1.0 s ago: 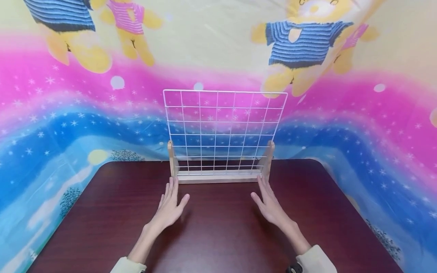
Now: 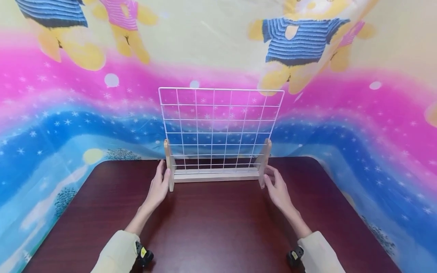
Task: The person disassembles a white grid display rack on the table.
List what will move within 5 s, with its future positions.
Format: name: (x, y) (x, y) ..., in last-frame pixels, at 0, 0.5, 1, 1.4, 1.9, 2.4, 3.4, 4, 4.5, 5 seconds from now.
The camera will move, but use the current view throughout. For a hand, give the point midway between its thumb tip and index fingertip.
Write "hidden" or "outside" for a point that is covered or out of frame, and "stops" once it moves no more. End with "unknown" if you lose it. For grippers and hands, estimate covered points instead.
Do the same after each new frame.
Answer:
left hand: (167, 165) (166, 152) (168, 148) (166, 143) (168, 138) (170, 140) stops
right hand: (268, 172) (272, 162) (269, 159) (268, 161) (268, 162) (268, 162) (268, 160) (254, 154) (253, 150) (249, 149)

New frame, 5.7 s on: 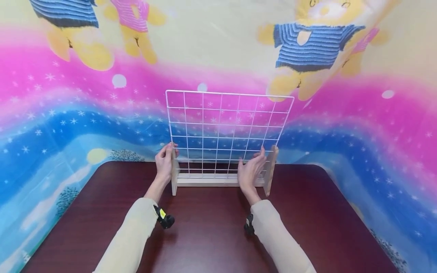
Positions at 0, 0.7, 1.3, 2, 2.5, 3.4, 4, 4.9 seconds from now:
white wire grid panel: (226, 137) (225, 139) (224, 138) (225, 138) (225, 136) (226, 131) (225, 130) (225, 126)
right hand: (254, 151) (253, 151) (253, 150) (253, 151) (253, 150) (253, 146) (254, 144) (254, 140)

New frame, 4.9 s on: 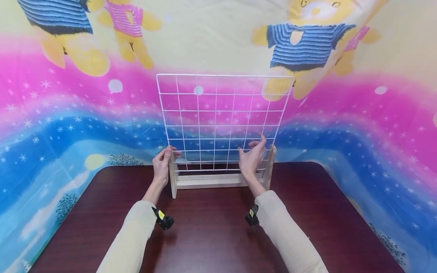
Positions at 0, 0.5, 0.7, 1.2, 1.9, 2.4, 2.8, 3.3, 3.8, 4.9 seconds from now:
white wire grid panel: (223, 127) (223, 123) (222, 121) (224, 119) (223, 115) (225, 110) (224, 109) (223, 104) (225, 101) (225, 91)
right hand: (251, 140) (252, 136) (252, 136) (253, 134) (254, 130) (254, 127) (255, 125) (255, 119) (257, 117) (260, 109)

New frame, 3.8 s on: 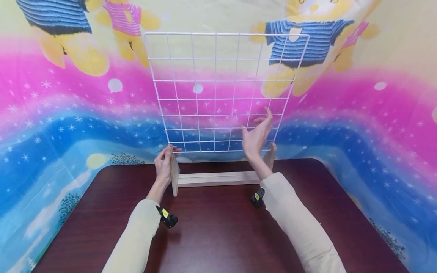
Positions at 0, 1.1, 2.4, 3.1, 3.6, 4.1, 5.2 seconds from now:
white wire grid panel: (224, 99) (225, 89) (232, 89) (233, 103) (232, 112) (240, 126) (250, 150)
left hand: (174, 147) (174, 147) (174, 147) (175, 147) (174, 147) (175, 147) (170, 155)
right hand: (256, 115) (259, 106) (265, 108) (267, 119) (265, 127) (272, 138) (285, 155)

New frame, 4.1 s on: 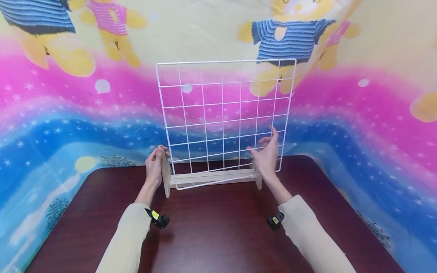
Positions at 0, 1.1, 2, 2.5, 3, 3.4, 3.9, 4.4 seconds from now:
white wire grid panel: (230, 125) (241, 148) (254, 163) (255, 171) (260, 179) (263, 186) (267, 194) (266, 198)
wooden rack base: (212, 177) (211, 182) (210, 184) (206, 185) (200, 188) (197, 190) (193, 192) (189, 193)
left hand: (166, 147) (161, 156) (161, 163) (156, 168) (151, 175) (146, 179) (141, 183) (137, 187)
right hand: (261, 135) (275, 153) (285, 164) (285, 168) (292, 174) (295, 179) (301, 186) (300, 189)

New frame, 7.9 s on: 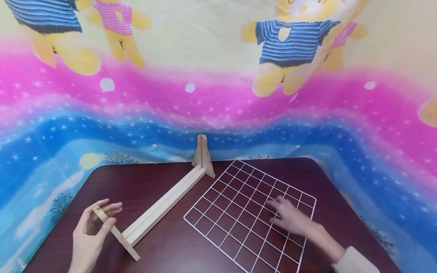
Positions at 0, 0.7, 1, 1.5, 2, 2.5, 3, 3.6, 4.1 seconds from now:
white wire grid panel: (255, 214) (255, 214) (254, 213) (252, 214) (248, 214) (245, 213) stops
left hand: (112, 209) (115, 213) (114, 215) (114, 217) (114, 215) (114, 220) (110, 219) (109, 224) (109, 228)
right hand: (271, 211) (271, 236) (270, 236) (270, 236) (270, 236) (269, 234) (270, 233) (271, 232) (269, 227)

